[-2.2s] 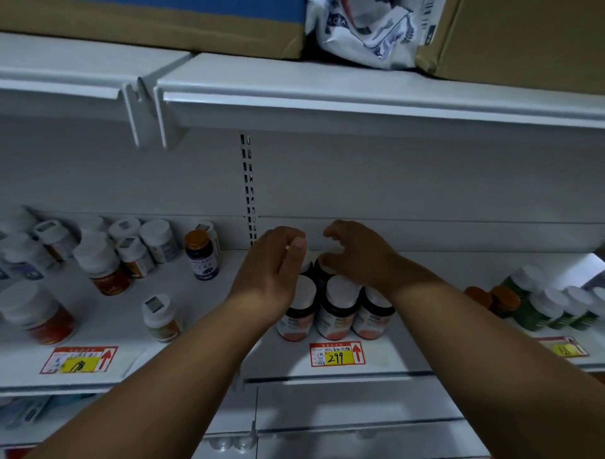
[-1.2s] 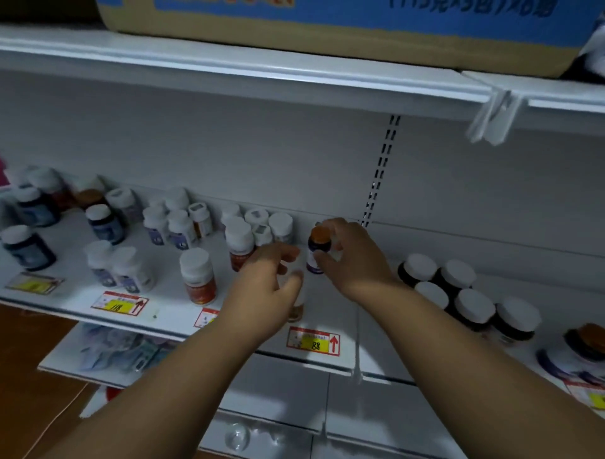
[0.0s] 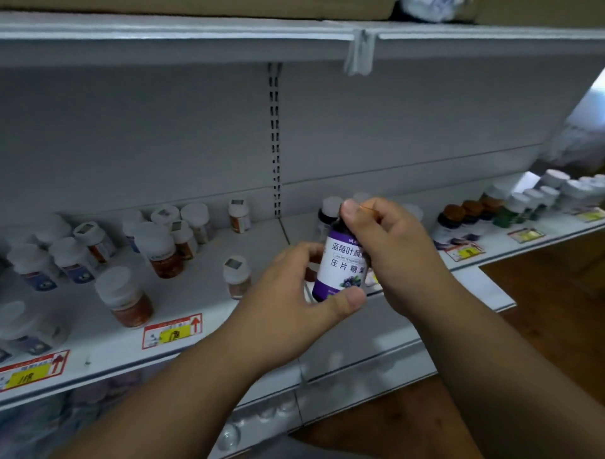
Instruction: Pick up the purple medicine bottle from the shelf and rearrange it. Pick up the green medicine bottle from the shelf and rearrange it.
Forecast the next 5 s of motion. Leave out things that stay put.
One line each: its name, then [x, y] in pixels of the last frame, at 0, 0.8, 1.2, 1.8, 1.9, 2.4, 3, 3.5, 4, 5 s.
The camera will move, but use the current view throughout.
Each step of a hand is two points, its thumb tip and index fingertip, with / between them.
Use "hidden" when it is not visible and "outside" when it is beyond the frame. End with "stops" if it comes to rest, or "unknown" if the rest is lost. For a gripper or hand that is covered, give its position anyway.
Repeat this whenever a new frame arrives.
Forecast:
purple bottle with brown cap: [342, 260] outside [583, 214] [454, 184] [445, 190] [437, 208] stops
small white bottle with orange-green label: [239, 215] [239, 215] [239, 215] [239, 215] [239, 215] [239, 215] [239, 215] [239, 215] [236, 212] [273, 229]
left hand: [363, 292]/[342, 251] outside/[592, 295] outside/[564, 212] [482, 164]/[477, 171] [486, 169]/[479, 177] [477, 178]/[467, 184] [456, 189]/[439, 190] [358, 221]/[340, 206] [230, 232]/[226, 223] [238, 221]/[263, 240]
right hand: [344, 204]/[352, 233] outside [592, 181]/[576, 193] [448, 175]/[458, 176] [437, 186]/[454, 181] [434, 206]/[449, 196] [421, 187]/[417, 173] [357, 191]/[353, 183] [237, 214]/[240, 203] [276, 202]/[263, 199]

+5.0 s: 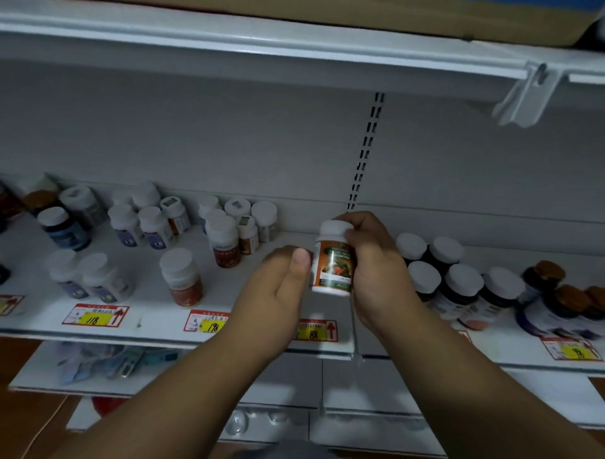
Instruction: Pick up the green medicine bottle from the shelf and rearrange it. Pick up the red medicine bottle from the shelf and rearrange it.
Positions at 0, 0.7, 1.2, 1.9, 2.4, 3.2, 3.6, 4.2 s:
small white bottle with orange-green label: [333, 258] [325, 288] [311, 296] hidden hidden hidden hidden [313, 293]
white bottle with red label: [224, 238] [224, 238] [224, 238] [224, 238] [221, 241] [209, 236] [222, 260] [215, 279]
left hand: [298, 249]/[319, 271] [270, 291]/[277, 294] [269, 310]/[267, 291] [231, 325]/[221, 295] [164, 264]/[161, 239] [110, 217]/[183, 208] [125, 229]/[166, 229] [132, 254]/[163, 243]
right hand: [344, 235]/[332, 228] [317, 275]/[332, 265] [303, 293]/[314, 282] [229, 303]/[232, 277] [206, 237]/[213, 207] [189, 180]/[187, 184] [196, 242]/[211, 222] [192, 275]/[197, 246]

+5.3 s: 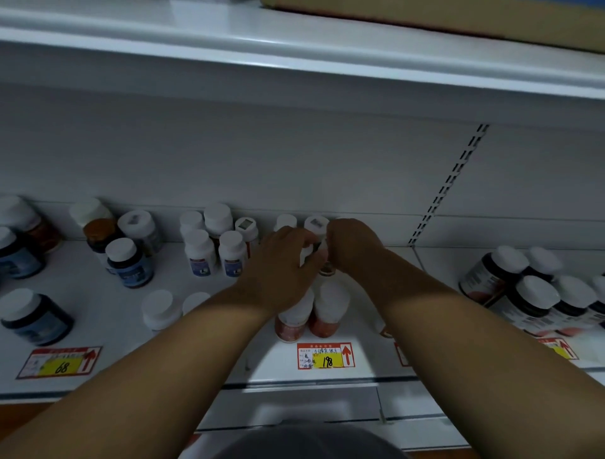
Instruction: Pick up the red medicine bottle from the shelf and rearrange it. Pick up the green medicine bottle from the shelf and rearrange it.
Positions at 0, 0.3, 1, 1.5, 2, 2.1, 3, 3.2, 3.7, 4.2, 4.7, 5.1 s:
small white bottle with orange-green label: [327, 263] [339, 239] [422, 276] [487, 307] [448, 313] [447, 313] hidden hidden hidden hidden hidden [446, 314]
white bottle with green label: [301, 249] [301, 249] [301, 249] [301, 249] [301, 249] [301, 249] [303, 256] [301, 257] [304, 237] [356, 262] [531, 328] outside
left hand: [322, 250]/[315, 240] [322, 249]/[314, 228] [431, 286]/[403, 244] [499, 336]/[468, 304] [469, 350]/[450, 322] [466, 347]/[446, 320] [296, 256]/[293, 242] [290, 256]/[289, 242] [308, 254]/[290, 222] [340, 274]/[348, 268] [501, 345]/[478, 308] outside
right hand: [328, 251]/[332, 239] [332, 233]/[344, 219] [432, 242]/[431, 239] [493, 305]/[504, 287] [452, 317]/[462, 300] [452, 318]/[461, 300] [304, 245]/[297, 231] [300, 245]/[301, 234] [308, 199]/[329, 219] [356, 215]/[351, 233] [539, 277]/[533, 293] outside

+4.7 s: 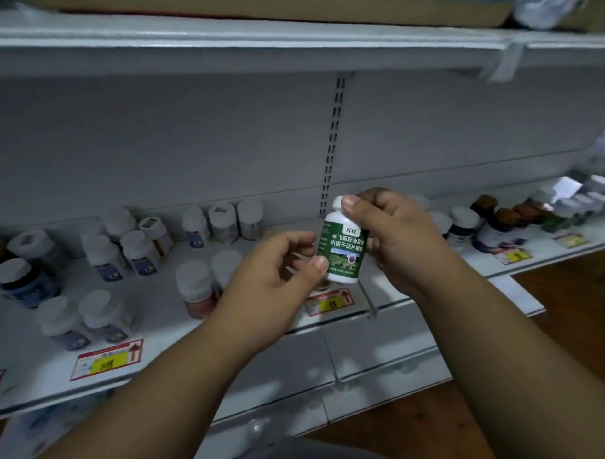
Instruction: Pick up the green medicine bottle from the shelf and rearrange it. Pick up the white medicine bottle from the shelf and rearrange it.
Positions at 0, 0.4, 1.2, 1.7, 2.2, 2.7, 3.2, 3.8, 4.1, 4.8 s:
white bottle with green label: [343, 242] outside outside outside [598, 179] outside outside hidden hidden hidden
left hand: [324, 260]/[319, 240] outside outside outside/[593, 161] [596, 183]/[573, 170] [594, 184]/[575, 169] [574, 229]/[557, 209] [398, 285]/[376, 257] [320, 249]/[288, 228] [231, 229]/[223, 204]
right hand: [340, 201]/[346, 216] outside outside outside [568, 184]/[565, 177] [574, 180]/[557, 170] [590, 195]/[577, 185] [394, 239]/[384, 228] [288, 219]/[275, 199] [247, 218]/[254, 193]

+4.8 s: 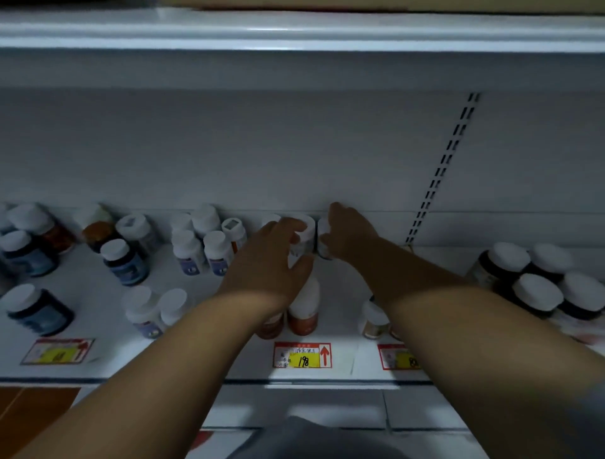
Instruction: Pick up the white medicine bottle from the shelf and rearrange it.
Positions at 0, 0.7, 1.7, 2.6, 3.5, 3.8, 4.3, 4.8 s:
white bottle with gold-trimmed label: [325, 238] [428, 274] [160, 434] outside outside stops
left hand: [310, 254]/[305, 224] [357, 260]/[363, 241] outside/[104, 422] outside outside outside outside [80, 374]/[85, 320]
right hand: [324, 236]/[334, 209] [445, 230]/[413, 228] [100, 445]/[135, 407] outside outside outside outside [71, 355]/[92, 326]

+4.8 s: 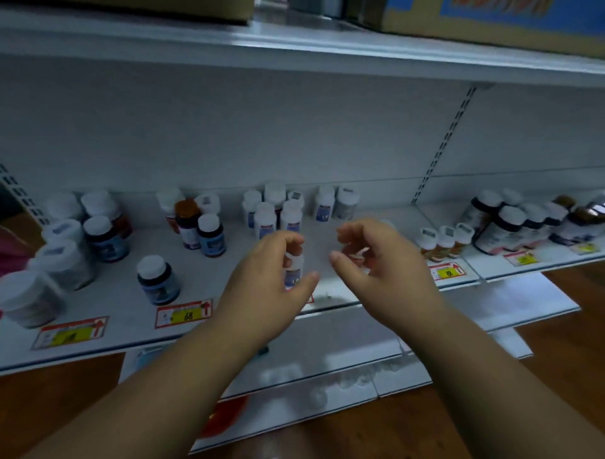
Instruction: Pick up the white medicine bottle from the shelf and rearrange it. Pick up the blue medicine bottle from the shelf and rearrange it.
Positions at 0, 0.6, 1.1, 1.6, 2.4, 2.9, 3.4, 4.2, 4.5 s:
white gold-trimmed bottle with code on cap: [346, 202] [349, 201] [352, 198] [389, 205] [314, 289] [105, 301] [68, 289] [51, 287] [51, 287]
left hand: [319, 275]/[307, 242] [361, 201]/[348, 189] [364, 195]/[350, 182] [413, 212]/[369, 186] [332, 314]/[282, 269] [74, 338]/[61, 298] [3, 328]/outside [64, 302]/[55, 256] [170, 278]/[159, 246]
right hand: [331, 254]/[336, 235] [361, 195]/[363, 185] [359, 186]/[370, 183] [398, 172]/[379, 188] [306, 251]/[294, 262] [61, 288]/[98, 269] [45, 297]/[69, 276] [73, 256]/[84, 230] [162, 256]/[168, 229]

